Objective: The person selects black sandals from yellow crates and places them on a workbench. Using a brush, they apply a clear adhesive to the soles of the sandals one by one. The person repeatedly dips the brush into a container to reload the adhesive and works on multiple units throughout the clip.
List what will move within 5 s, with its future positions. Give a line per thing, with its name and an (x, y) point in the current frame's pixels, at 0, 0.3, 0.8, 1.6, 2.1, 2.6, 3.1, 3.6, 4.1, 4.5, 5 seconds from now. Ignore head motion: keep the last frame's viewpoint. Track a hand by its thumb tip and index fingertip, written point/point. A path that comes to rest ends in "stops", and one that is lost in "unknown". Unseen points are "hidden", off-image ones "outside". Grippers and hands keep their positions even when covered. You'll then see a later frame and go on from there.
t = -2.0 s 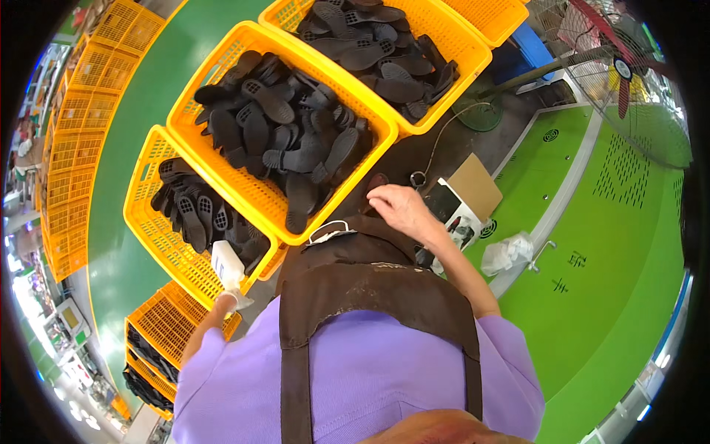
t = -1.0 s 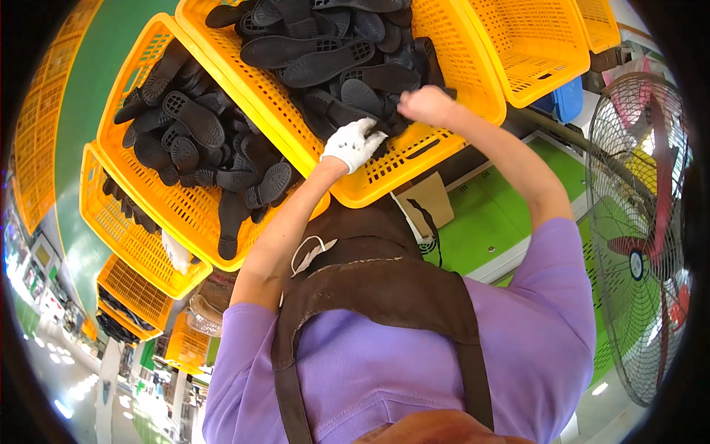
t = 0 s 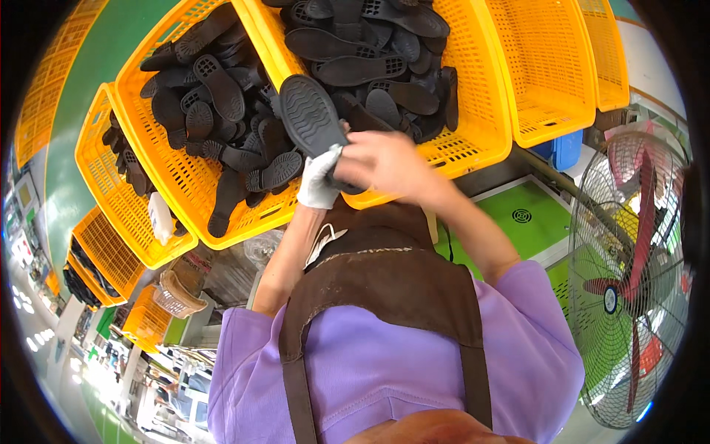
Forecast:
stack of black soles: (319, 131) (320, 193) (318, 190) (294, 147) (332, 222) (328, 212) (326, 200) (290, 124) hidden hidden hidden
bunch of black soles: hidden hidden hidden hidden hidden outside outside outside outside outside (403, 18)
left hand: (334, 150)/(336, 126) (324, 223)/(337, 189) (311, 216)/(324, 184) (288, 166)/(299, 134) (306, 244)/(334, 210) (313, 231)/(336, 201) (310, 220)/(332, 192) (274, 133)/(290, 106) unknown
right hand: (344, 176)/(347, 153) (371, 77)/(369, 59) (353, 62)/(354, 48) (286, 157)/(298, 122) (343, 29)/outside outside outside (293, 150)/(304, 90) (347, 3)/outside outside (406, 14)/(401, 19)

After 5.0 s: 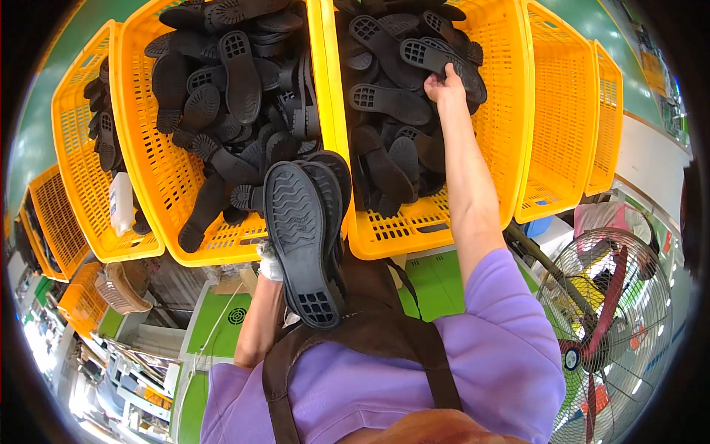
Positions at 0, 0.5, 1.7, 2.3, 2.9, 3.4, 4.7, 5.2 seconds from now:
stack of black soles: hidden hidden hidden hidden (291, 247) (286, 248) (228, 252) (224, 297)
bunch of black soles: (444, 67) (458, 132) (424, 124) (456, 59) (462, 51) (473, 38) (474, 120) (273, 274)
right hand: (449, 64)/(442, 67) (469, 124)/(457, 117) (444, 116)/(421, 104) (465, 55)/(448, 58) (470, 47)/(453, 60) (484, 32)/(475, 31) (518, 144)/(491, 104) (265, 295)/(252, 254)

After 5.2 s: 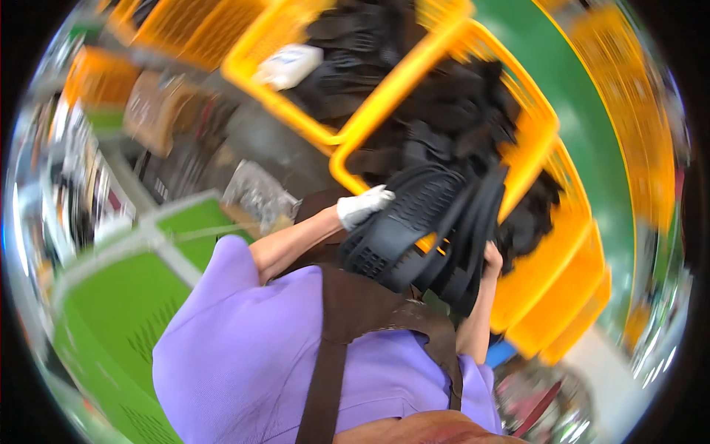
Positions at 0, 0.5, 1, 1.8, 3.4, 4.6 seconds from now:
stack of black soles: (402, 225) (301, 196) (176, 137) (123, 151) (113, 205) (114, 211)
bunch of black soles: (472, 242) (375, 152) (199, 75) (126, 106) (108, 187) (110, 203)
black sandal sole: hidden hidden hidden hidden (98, 197) (80, 188)
left hand: (395, 199)/(415, 191) (262, 203)/(286, 166) (140, 158)/(161, 126) (102, 166)/(114, 151) (104, 198)/(106, 225) (80, 180)/(84, 189)
right hand: (484, 247)/(467, 223) (378, 155)/(354, 154) (182, 68)/(175, 79) (106, 102)/(110, 115) (94, 192)/(97, 193) (80, 182)/(78, 190)

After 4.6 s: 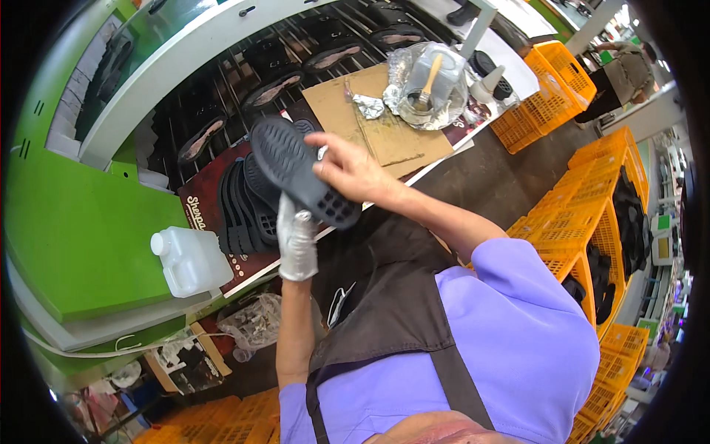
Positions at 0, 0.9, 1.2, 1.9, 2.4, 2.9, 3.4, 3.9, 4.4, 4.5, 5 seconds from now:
black sandal sole: (302, 172) (364, 175) (377, 155) (379, 136) (360, 149) (343, 137) (346, 125) (354, 132) (356, 127) (357, 128) (357, 133)
wooden-handled brush: (429, 81) (428, 95) (448, 86) (439, 101) (445, 95) (443, 101) (447, 100) (405, 113) (423, 99) (425, 97) (397, 125)
left hand: (306, 205)/(297, 180) (334, 179)/(376, 174) (351, 158)/(388, 152) (387, 149)/(389, 141) (393, 164)/(371, 136) (381, 146)/(348, 118) (386, 130)/(358, 101) (395, 134)/(363, 111) (399, 124)/(376, 102) (400, 125)/(379, 100) (391, 133)/(363, 111)
right hand: (318, 172)/(309, 141) (433, 91)/(431, 91) (444, 86)/(445, 87) (431, 97)/(437, 103) (443, 102)/(437, 101) (436, 102)/(439, 104) (455, 103)/(455, 99) (407, 119)/(410, 112) (426, 99)/(427, 97) (426, 98)/(428, 96) (393, 131)/(398, 124)

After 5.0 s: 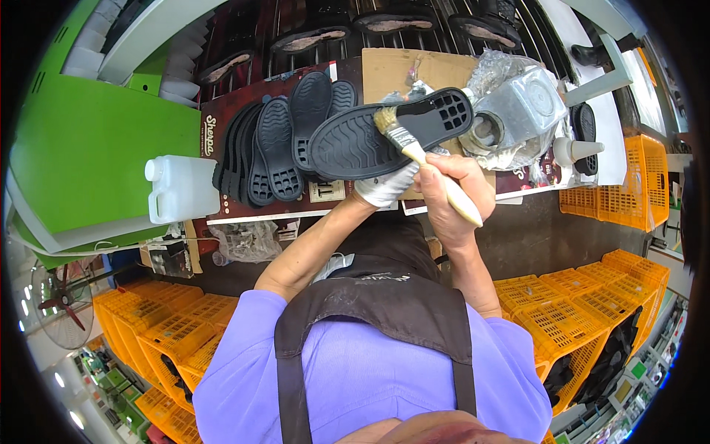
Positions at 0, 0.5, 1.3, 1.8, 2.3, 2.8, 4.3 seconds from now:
black sandal sole: (388, 135) (398, 141) (395, 182) (375, 166) (369, 163) (371, 163) (373, 198)
wooden-handled brush: (426, 164) (395, 167) (423, 131) (415, 141) (410, 159) (414, 147) (384, 190)
left hand: (427, 156)/(410, 110) (424, 182)/(417, 177) (392, 234)/(408, 207) (341, 162)/(384, 164) (321, 149)/(381, 161) (331, 147)/(385, 154) (363, 183)/(388, 177)
right hand: (418, 168)/(431, 161) (386, 173)/(397, 163) (426, 130)/(425, 129) (417, 138)/(414, 140) (415, 147)/(414, 152) (418, 144)/(415, 145) (400, 200)/(392, 183)

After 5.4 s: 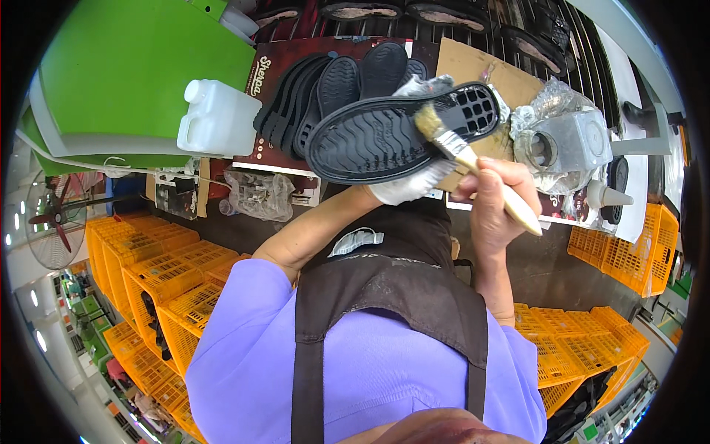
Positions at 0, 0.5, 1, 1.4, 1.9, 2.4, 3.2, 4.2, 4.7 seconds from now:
black sandal sole: (399, 134) (419, 145) (429, 178) (414, 156) (394, 146) (404, 160) (383, 150) (355, 126) (305, 103)
wooden-handled brush: (477, 166) (428, 163) (450, 139) (463, 155) (421, 203) (460, 132) (441, 124) (411, 143) (400, 176)
left hand: (450, 162)/(458, 146) (453, 183)/(442, 179) (431, 230)/(457, 195) (397, 160)/(425, 164) (362, 134)/(404, 143) (384, 164)/(406, 159) (347, 136)/(392, 146) (321, 121)/(370, 128) (294, 134)/(335, 105)
right hand: (480, 170)/(483, 162) (421, 164)/(421, 156) (441, 144)/(443, 141) (465, 162)/(461, 157) (432, 217)/(417, 204) (449, 131)/(452, 125) (436, 136)/(432, 127) (401, 155)/(397, 146) (377, 174)/(385, 170)

